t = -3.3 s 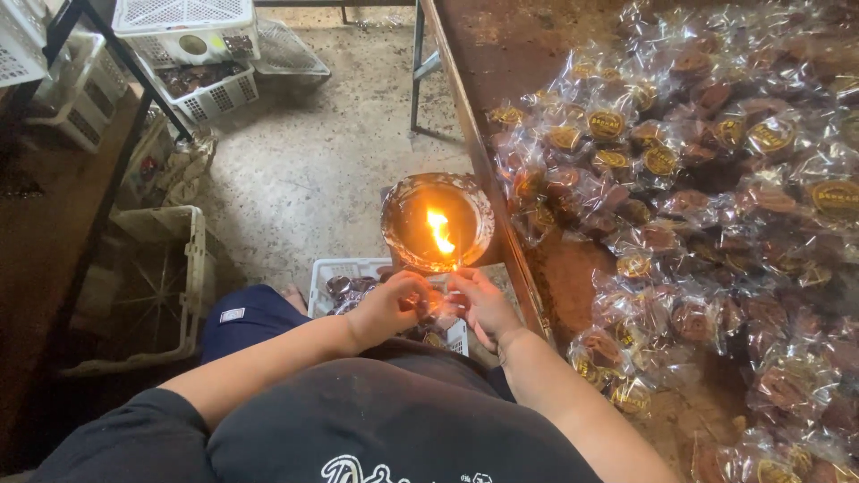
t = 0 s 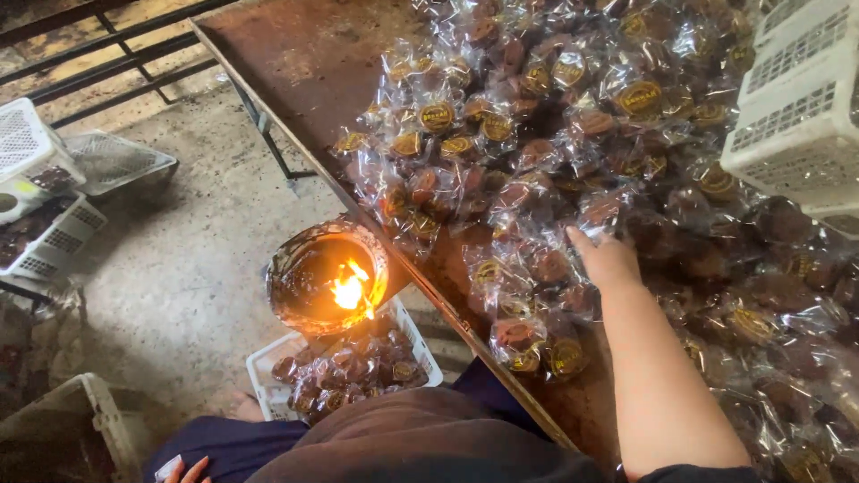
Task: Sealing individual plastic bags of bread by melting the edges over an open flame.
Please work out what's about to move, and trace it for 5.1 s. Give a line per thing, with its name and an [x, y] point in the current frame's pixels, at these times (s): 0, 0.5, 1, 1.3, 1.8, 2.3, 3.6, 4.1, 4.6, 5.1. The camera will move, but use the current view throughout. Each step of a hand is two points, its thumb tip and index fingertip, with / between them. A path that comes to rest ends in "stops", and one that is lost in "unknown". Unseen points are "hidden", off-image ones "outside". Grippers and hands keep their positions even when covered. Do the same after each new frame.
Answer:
bread in clear plastic bag: [603, 215] [529, 212] [560, 218] [475, 220] [334, 348] [347, 348] [350, 358] hidden hidden hidden
bread in clear plastic bag: hidden hidden hidden hidden [440, 279] [440, 279] [440, 279] [442, 266] [320, 374] [335, 365]
right hand: [560, 232]/[593, 243] [503, 229]/[527, 228] [562, 222]/[560, 224] [485, 213]/[484, 230] [354, 305]/[349, 290] [332, 330]/[341, 342] [332, 329]/[353, 341] [445, 285]/[437, 255] [347, 344]/[346, 339] [348, 340]/[345, 335]

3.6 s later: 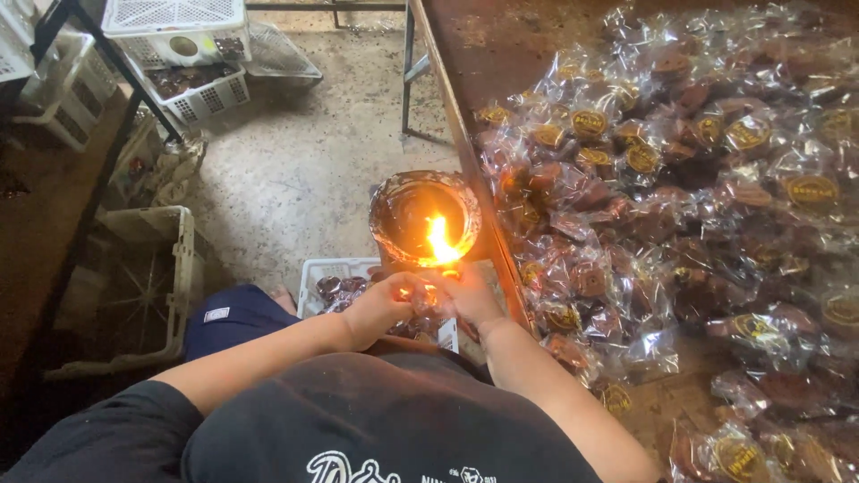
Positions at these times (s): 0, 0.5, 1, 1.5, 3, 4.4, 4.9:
bread in clear plastic bag: [534, 275] [533, 265] [404, 296] [413, 297] [430, 281] hidden hidden
bread in clear plastic bag: hidden hidden [532, 272] [532, 272] [532, 272] [526, 251] [410, 296]
left hand: [419, 315]/[430, 294] [394, 299]/[391, 283] [425, 307]/[427, 284] [419, 305]/[414, 285] [416, 271]/[407, 256] [397, 296]/[396, 291] [407, 270]/[417, 267]
right hand: [426, 265]/[438, 285] [524, 285]/[529, 256] [434, 284]/[435, 280] [427, 284]/[425, 279] [446, 273]/[444, 270] [509, 252]/[521, 240] [414, 324]/[410, 278]

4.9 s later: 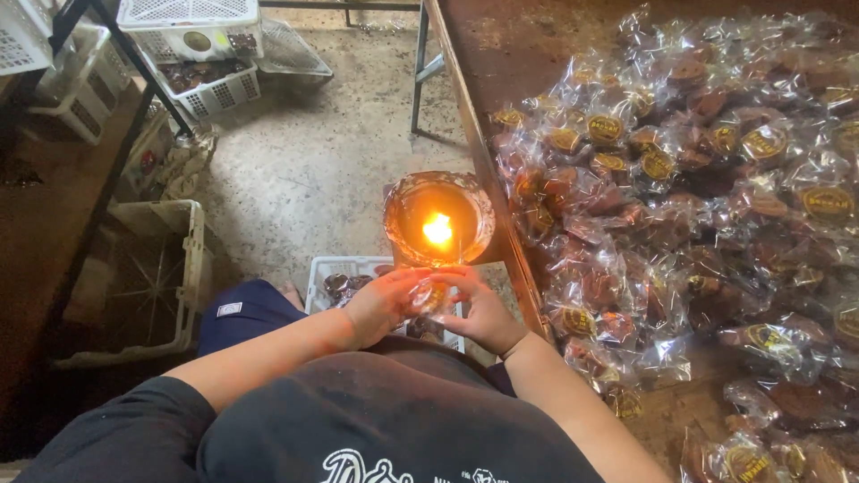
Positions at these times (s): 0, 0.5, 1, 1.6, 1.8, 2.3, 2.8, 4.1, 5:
bread in clear plastic bag: [429, 297] [442, 286] [442, 312] [447, 278] [446, 279] [444, 302] hidden hidden hidden
bread in clear plastic bag: hidden hidden hidden hidden hidden hidden [570, 258] [435, 311] [447, 286]
left hand: [428, 271]/[436, 268] [427, 263]/[439, 265] [439, 282]/[438, 289] [440, 288]/[438, 272] [440, 288]/[436, 274] [429, 314]/[441, 303] [427, 318]/[421, 297] [433, 278]/[434, 285] [440, 290]/[433, 278]
right hand: [432, 324]/[430, 279] [439, 299]/[460, 262] [440, 289]/[443, 282] [469, 269]/[463, 265] [466, 271]/[461, 264] [450, 291]/[458, 281] [568, 279]/[573, 250] [439, 280]/[437, 281] [468, 269]/[464, 269]

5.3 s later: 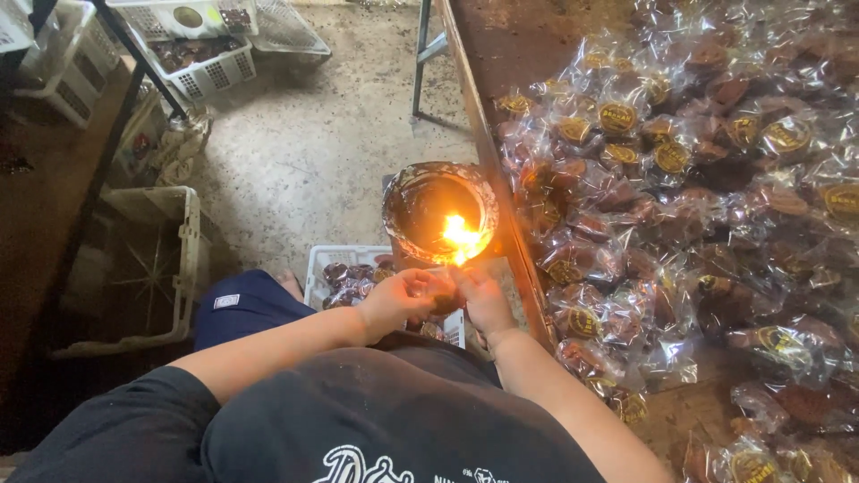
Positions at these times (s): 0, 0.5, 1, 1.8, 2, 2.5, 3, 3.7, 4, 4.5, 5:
bread in clear plastic bag: [562, 266] [562, 266] [553, 262] [437, 301] [431, 315] [430, 298] [442, 287] [412, 301] hidden hidden hidden
bread in clear plastic bag: hidden hidden hidden hidden hidden hidden hidden [591, 229] [589, 231] [556, 237] [418, 298]
left hand: [434, 303]/[433, 283] [424, 309]/[434, 287] [425, 309]/[424, 293] [442, 293]/[442, 270] [438, 287]/[435, 292] [417, 261]/[421, 256] [439, 297]/[438, 281] [407, 315]/[417, 285] [417, 312]/[417, 294] [425, 294]/[428, 283] [429, 293]/[426, 279]
right hand: [452, 267]/[457, 283] [455, 278]/[467, 264] [564, 255]/[563, 250] [446, 278]/[448, 279] [442, 287]/[454, 278] [429, 282]/[430, 275] [452, 273]/[453, 274] [477, 264]/[486, 250] [541, 249]/[569, 233] [548, 249]/[562, 234] [455, 281]/[462, 284]

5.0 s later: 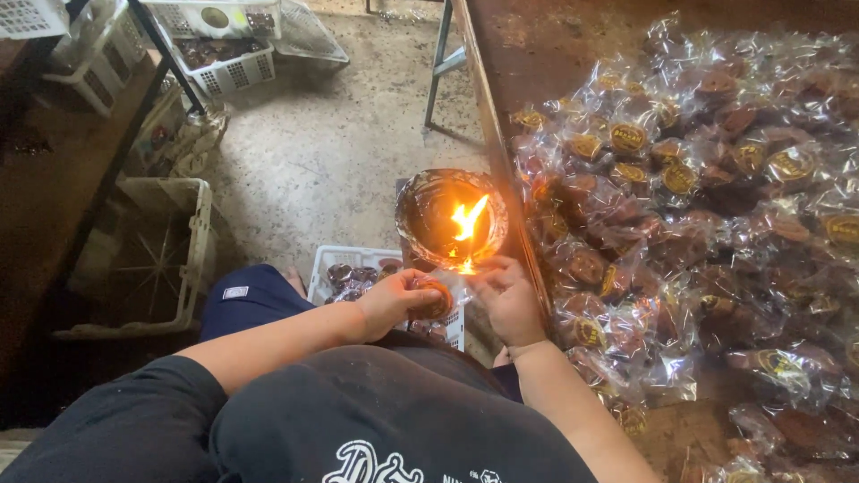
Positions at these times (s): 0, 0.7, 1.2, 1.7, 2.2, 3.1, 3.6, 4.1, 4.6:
bread in clear plastic bag: [431, 297] [436, 311] [435, 303] [459, 280] [442, 285] hidden hidden hidden hidden
bread in clear plastic bag: [582, 263] [582, 263] [582, 263] [582, 263] [582, 263] [569, 260] [582, 242] [435, 306] [434, 304]
left hand: [440, 293]/[437, 281] [440, 298]/[443, 289] [426, 263]/[423, 262] [444, 295]/[444, 273] [432, 295]/[443, 275] [409, 311]/[423, 293] [428, 311]/[437, 301] [444, 301]/[449, 287] [431, 269]/[427, 267]
right hand: [467, 283]/[473, 286] [452, 285]/[447, 281] [444, 285]/[440, 282] [474, 266]/[472, 268] [456, 271]/[462, 291] [555, 277]/[579, 250] [571, 254]/[596, 237] [452, 285]/[451, 282] [428, 301]/[429, 288]

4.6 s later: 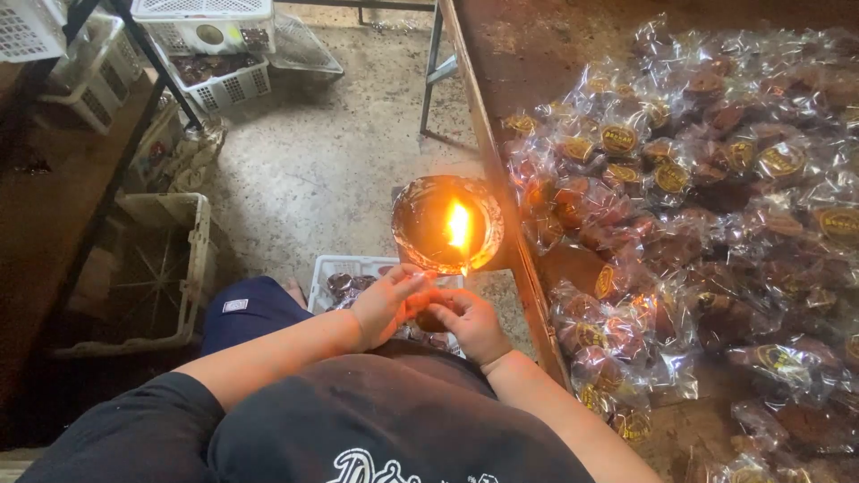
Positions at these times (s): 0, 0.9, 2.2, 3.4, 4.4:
bread in clear plastic bag: [431, 310] [443, 297] hidden hidden hidden
bread in clear plastic bag: [609, 280] [609, 280] [450, 314] [446, 290] hidden
left hand: [427, 275]/[423, 273] [439, 312]/[435, 293] [445, 299]/[450, 292] [443, 302]/[435, 287] [420, 314]/[426, 299]
right hand: [425, 306]/[425, 294] [452, 277]/[452, 300] [460, 290]/[462, 272] [453, 275]/[449, 279] [500, 268]/[504, 254]

